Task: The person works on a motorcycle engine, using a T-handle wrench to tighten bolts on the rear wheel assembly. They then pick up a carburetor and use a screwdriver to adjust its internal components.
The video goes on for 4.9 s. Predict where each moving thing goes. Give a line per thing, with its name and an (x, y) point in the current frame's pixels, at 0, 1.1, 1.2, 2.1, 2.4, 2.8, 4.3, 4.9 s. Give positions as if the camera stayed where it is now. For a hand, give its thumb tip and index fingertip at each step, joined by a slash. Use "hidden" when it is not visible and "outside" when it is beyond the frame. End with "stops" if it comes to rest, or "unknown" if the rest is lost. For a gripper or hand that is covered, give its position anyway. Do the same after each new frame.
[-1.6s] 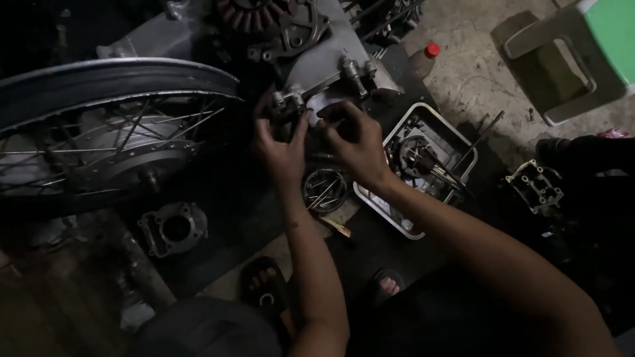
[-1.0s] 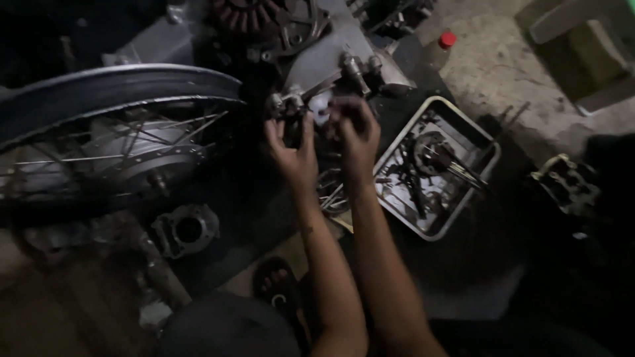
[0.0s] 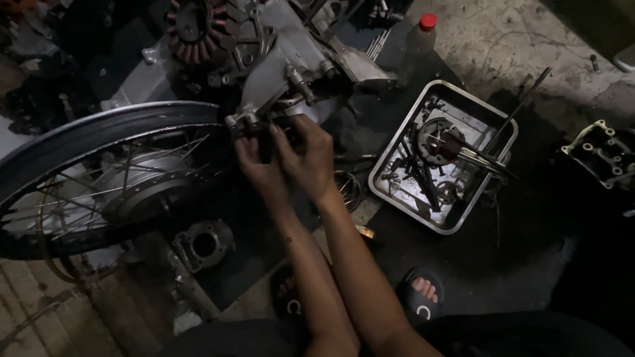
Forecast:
left hand: (279, 138)/(235, 132) (285, 133)/(249, 127) (286, 132)/(255, 128) (282, 128)/(244, 124) (280, 138)/(246, 130) (279, 139)/(243, 126) (278, 132)/(249, 121) (278, 129)/(246, 117)
right hand: (275, 128)/(278, 126) (273, 125)/(279, 118) (274, 123)/(279, 119) (285, 121)/(280, 129) (270, 129)/(278, 120) (273, 124)/(279, 124) stops

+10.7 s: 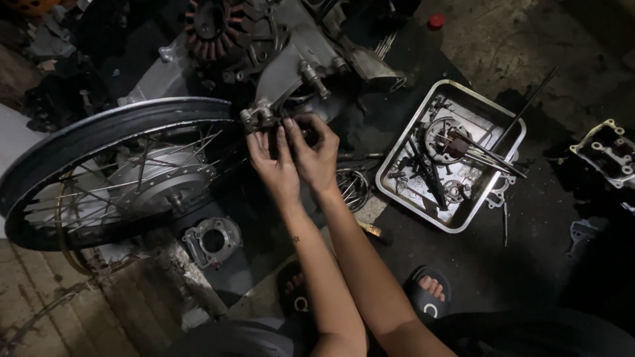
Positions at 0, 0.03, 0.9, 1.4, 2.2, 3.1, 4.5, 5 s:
left hand: (288, 127)/(256, 113) (287, 127)/(256, 113) (288, 129)/(257, 115) (300, 4)/outside (284, 66)/(288, 33) (278, 65)/(287, 31) stops
right hand: (285, 121)/(286, 120) (285, 121)/(287, 118) (281, 121)/(286, 115) (288, 123)/(291, 113) (289, 113)/(295, 101) (288, 113)/(291, 109) (286, 109)/(294, 102) (281, 109)/(289, 102)

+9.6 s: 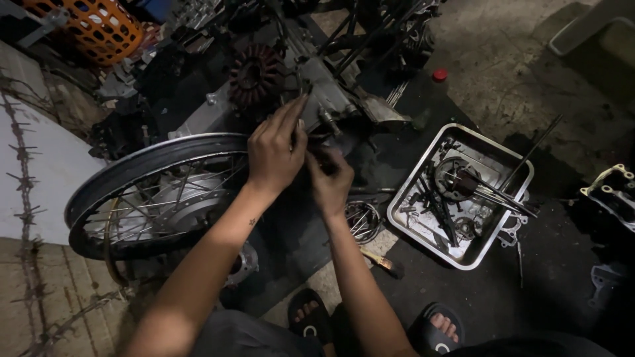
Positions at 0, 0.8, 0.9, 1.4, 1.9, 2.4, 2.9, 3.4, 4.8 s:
left hand: (297, 122)/(305, 96) (297, 121)/(304, 97) (297, 123)/(303, 98) (297, 123)/(305, 100) (298, 126)/(304, 102) (306, 131)/(310, 108) (313, 132)/(318, 109) (312, 135)/(321, 109) (288, 148)/(296, 134)
right hand: (305, 152)/(311, 149) (302, 156)/(307, 151) (303, 155)/(307, 152) (301, 160)/(306, 157) (304, 163)/(307, 160) (308, 165)/(315, 162) (313, 168)/(318, 165) (317, 175)/(322, 163) (629, 142)/outside

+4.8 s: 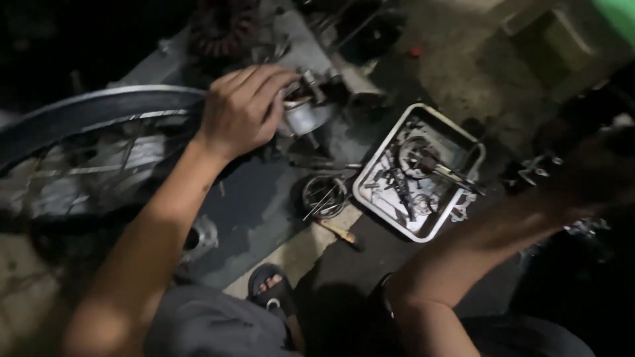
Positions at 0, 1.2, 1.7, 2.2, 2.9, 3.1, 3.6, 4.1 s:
black T-handle wrench: hidden hidden (481, 168) (406, 195) (410, 182) (409, 181) stops
left hand: (281, 91)/(295, 75) (279, 101)/(277, 110) (284, 101)/(277, 114) (319, 128)/(322, 116) (383, 111)/(385, 111) (381, 109)/(385, 108) (377, 112)/(381, 108) (376, 110)/(381, 106)

